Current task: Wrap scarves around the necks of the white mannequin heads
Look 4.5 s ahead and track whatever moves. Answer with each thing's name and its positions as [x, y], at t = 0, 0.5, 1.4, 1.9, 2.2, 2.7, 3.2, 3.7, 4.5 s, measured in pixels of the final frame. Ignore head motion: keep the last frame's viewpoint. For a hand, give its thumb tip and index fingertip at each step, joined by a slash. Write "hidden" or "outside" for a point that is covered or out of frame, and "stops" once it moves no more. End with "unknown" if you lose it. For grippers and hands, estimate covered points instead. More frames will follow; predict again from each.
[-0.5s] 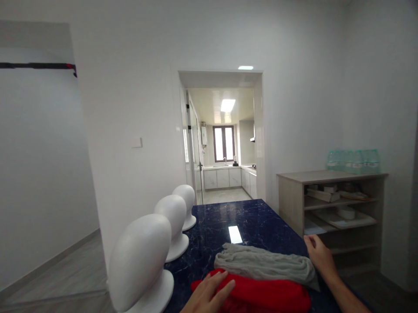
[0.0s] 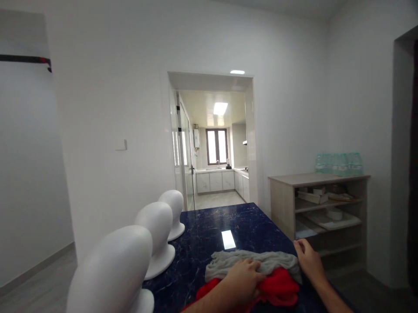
grey scarf: [217, 254] [191, 240] [186, 235] stops
sheer coral-red scarf: hidden [222, 255] [209, 237] stops
bright red scarf: [229, 280] [213, 259] [189, 240] stops
right hand: [295, 241]/[295, 247] [293, 241]/[293, 247] [292, 242]/[292, 248] [267, 245]/[269, 251] [247, 242]/[248, 247] [250, 243]/[252, 252] [256, 238]/[256, 245] stops

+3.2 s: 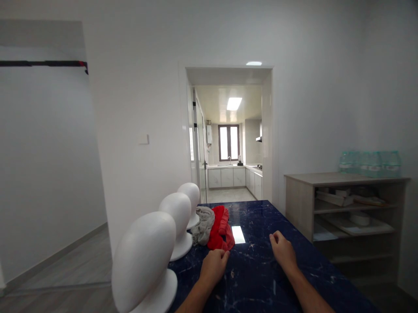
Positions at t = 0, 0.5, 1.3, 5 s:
white foam mannequin head: [144, 263] [144, 263] [144, 263] [197, 250]
left hand: [227, 251]/[226, 265] [227, 252]/[227, 266] [228, 252]/[227, 266] [198, 278]/[184, 250]

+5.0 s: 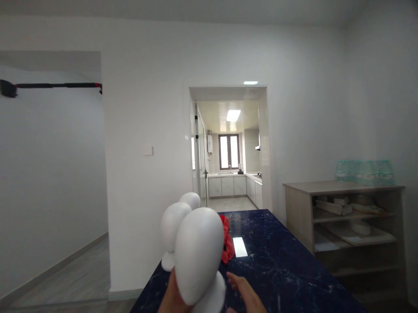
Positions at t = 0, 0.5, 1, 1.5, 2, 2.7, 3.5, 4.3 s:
white foam mannequin head: [199, 258] [243, 239] [246, 243] stops
sheer coral-red scarf: [228, 243] [228, 243] [228, 243] [228, 243] [228, 243] [228, 243] [227, 222] [200, 197]
left hand: [199, 287]/[186, 259] [243, 263]/[236, 240] [241, 273]/[236, 245] [235, 276]/[235, 245] [224, 270]/[229, 253] [223, 251]/[228, 245] [225, 201]/[223, 202] [203, 148]/[204, 148]

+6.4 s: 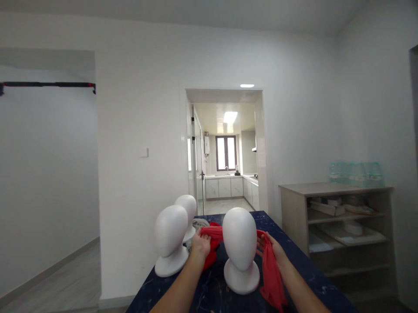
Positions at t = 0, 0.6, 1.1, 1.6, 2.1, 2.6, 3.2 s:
sheer coral-red scarf: [267, 256] [266, 274] [262, 280] [262, 284] [252, 277] [237, 283] [236, 279]
left hand: [201, 227]/[204, 222] [222, 276]/[223, 262] [244, 286]/[246, 281] [243, 279]/[240, 271] [242, 275]/[241, 273] [241, 277]/[242, 275] [240, 278]/[245, 269]
right hand: [263, 232]/[261, 235] [263, 245]/[261, 249] [257, 246]/[254, 246] [256, 251]/[251, 250] [251, 272]/[250, 268] [237, 279]/[235, 281] [234, 289]/[235, 271]

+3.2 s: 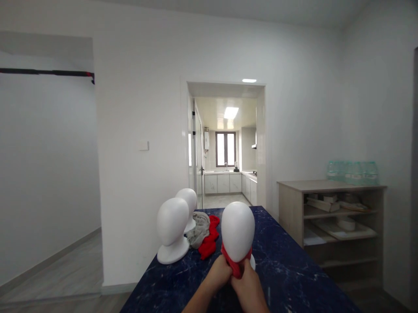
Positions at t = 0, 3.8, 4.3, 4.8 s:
white foam mannequin head: [238, 238] [239, 235] [275, 200] [261, 203]
sheer coral-red scarf: [234, 266] [265, 260] [284, 219] [269, 220]
right hand: [232, 275]/[233, 259] [235, 253]/[246, 243] [272, 213]/[283, 208] [258, 213]/[267, 209]

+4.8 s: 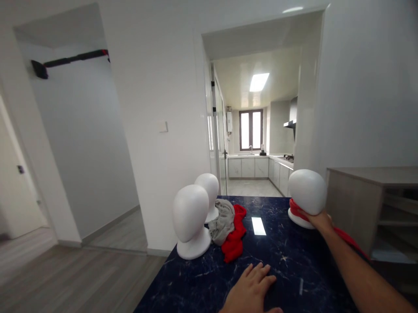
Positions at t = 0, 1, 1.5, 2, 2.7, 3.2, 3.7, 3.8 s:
white foam mannequin head: [191, 220] [191, 220] [191, 220] [190, 219] [232, 227] [270, 238] stops
left hand: outside/[279, 279] [279, 307]/[278, 278] unknown
right hand: [299, 209]/[313, 204] [304, 254]/[314, 249] [298, 270]/[300, 265] [306, 267]/[303, 264] [298, 263]/[292, 259] [292, 268]/[284, 252] [292, 266]/[285, 257] [295, 261]/[288, 259]

